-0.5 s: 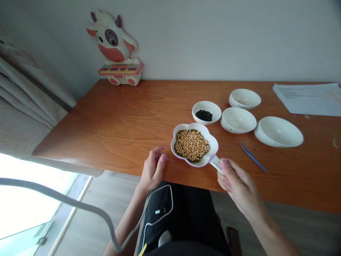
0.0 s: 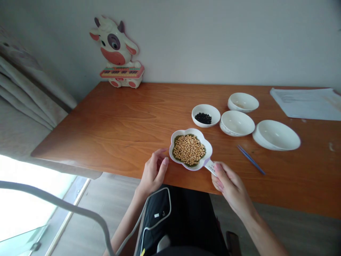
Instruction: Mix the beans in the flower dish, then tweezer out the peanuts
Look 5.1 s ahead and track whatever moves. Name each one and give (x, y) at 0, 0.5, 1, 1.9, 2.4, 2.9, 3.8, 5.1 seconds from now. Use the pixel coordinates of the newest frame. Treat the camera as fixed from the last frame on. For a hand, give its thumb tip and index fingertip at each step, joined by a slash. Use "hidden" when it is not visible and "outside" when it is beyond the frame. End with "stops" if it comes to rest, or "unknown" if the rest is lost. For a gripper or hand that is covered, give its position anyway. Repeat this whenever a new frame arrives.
small shallow white bowl: (206, 116) (206, 116) (206, 116) (205, 118) (205, 119) (200, 117) (203, 111) (199, 124)
left hand: (166, 160)/(166, 151) (170, 161)/(170, 151) (172, 161)/(172, 154) (173, 161)/(172, 155) (170, 154)/(167, 147) (178, 131)/(176, 137) (184, 125)/(179, 130) (183, 126)/(181, 132)
right hand: (216, 165)/(211, 175) (209, 161)/(206, 172) (213, 155)/(207, 163) (205, 123)/(203, 131) (203, 125)/(207, 130) (203, 123)/(207, 122) (209, 117)/(209, 116) (210, 120)/(203, 112)

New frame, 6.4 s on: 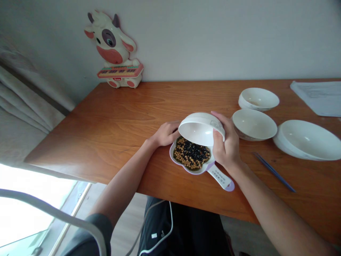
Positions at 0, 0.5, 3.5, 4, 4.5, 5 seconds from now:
small shallow white bowl: (201, 129) (213, 116) (206, 118) stops
small white bowl: (258, 100) (258, 100) hidden (218, 111) (210, 121) (201, 132)
right hand: (215, 129)/(211, 113) (218, 116)/(214, 120) unknown

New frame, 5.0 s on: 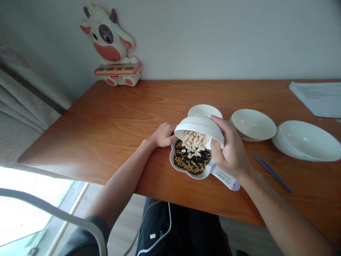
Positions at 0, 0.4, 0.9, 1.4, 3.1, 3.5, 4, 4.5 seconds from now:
small white bowl: (200, 132) (200, 141) (218, 121) (208, 119) (153, 111) stops
left hand: (180, 136)/(176, 137) (182, 136)/(181, 136) (186, 133)/(179, 139) (181, 117)/(185, 113) (144, 113)/(148, 120) (144, 114)/(146, 121) (182, 118)/(174, 109) (178, 122)/(175, 114)
right hand: (211, 140)/(211, 115) (209, 146)/(214, 128) (218, 130)/(227, 113) (216, 123)/(211, 120) (228, 117)/(226, 113) (248, 123)/(240, 120) (271, 149)/(283, 128) (254, 143)/(257, 134)

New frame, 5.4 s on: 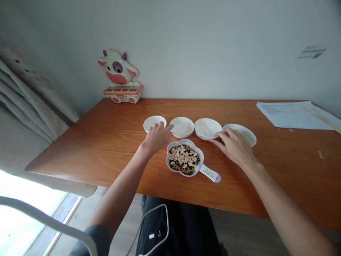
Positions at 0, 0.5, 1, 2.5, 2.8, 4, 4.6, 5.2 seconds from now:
flower-shaped dish with handle: (184, 158) (184, 158) (184, 158) (185, 164) (182, 164) (185, 162) stops
small shallow white bowl: (182, 127) (173, 132) stops
small white bowl: (155, 124) (151, 127) (149, 132) (147, 140) stops
medium white bowl: (208, 129) (201, 128) (200, 135) stops
large white bowl: (240, 135) (232, 138) (233, 141) (232, 144) stops
left hand: (171, 133)/(172, 126) (165, 134)/(165, 133) (165, 138)/(164, 138) (177, 180)/(173, 188) (177, 188)/(173, 188) (172, 164)/(169, 158) (164, 156)/(165, 158) (174, 150)/(171, 140)
right hand: (211, 140)/(215, 137) (205, 140)/(207, 138) (204, 145)/(207, 142) (199, 202)/(200, 188) (174, 215)/(177, 202) (199, 163)/(199, 152) (198, 165)/(200, 153) (196, 153)/(197, 141)

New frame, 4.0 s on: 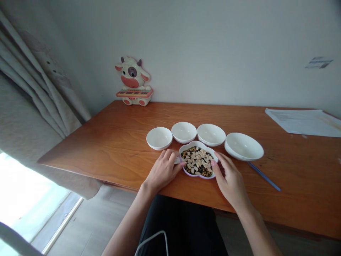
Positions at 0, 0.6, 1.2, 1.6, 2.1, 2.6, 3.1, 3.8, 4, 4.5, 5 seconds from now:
blue tweezers: (264, 176) (264, 176) (264, 176) (264, 176) (264, 176) (264, 176) (264, 182) (235, 166) (234, 165) (236, 151) (219, 148)
left hand: (184, 162)/(180, 157) (176, 154)/(176, 157) (186, 148)/(183, 139) (187, 148)/(184, 140) (186, 148)/(183, 144) (175, 163)/(178, 160) (176, 160)/(177, 157) stops
right hand: (212, 163)/(211, 152) (211, 164)/(213, 153) (209, 152)/(209, 141) (210, 151)/(209, 141) (210, 153)/(209, 144) (256, 168)/(262, 161) (262, 188)/(264, 183) (235, 168)/(240, 166) (232, 167)/(235, 165) (233, 152)/(235, 151) (213, 148)/(210, 147)

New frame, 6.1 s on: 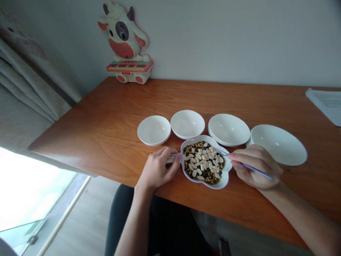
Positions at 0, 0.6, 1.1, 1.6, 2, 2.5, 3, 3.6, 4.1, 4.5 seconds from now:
blue tweezers: (245, 164) (258, 153) (245, 153) (235, 154) (233, 158) (230, 159) (227, 158) (226, 155) (230, 156) (262, 144)
right hand: (229, 158)/(226, 156) (242, 151)/(236, 149) (230, 151)/(227, 149) (223, 152)/(219, 148) (222, 154)/(217, 149) (220, 156)/(216, 148) (220, 156)/(216, 149) (219, 154)/(212, 147) (221, 151)/(217, 144) (246, 140)/(245, 135)

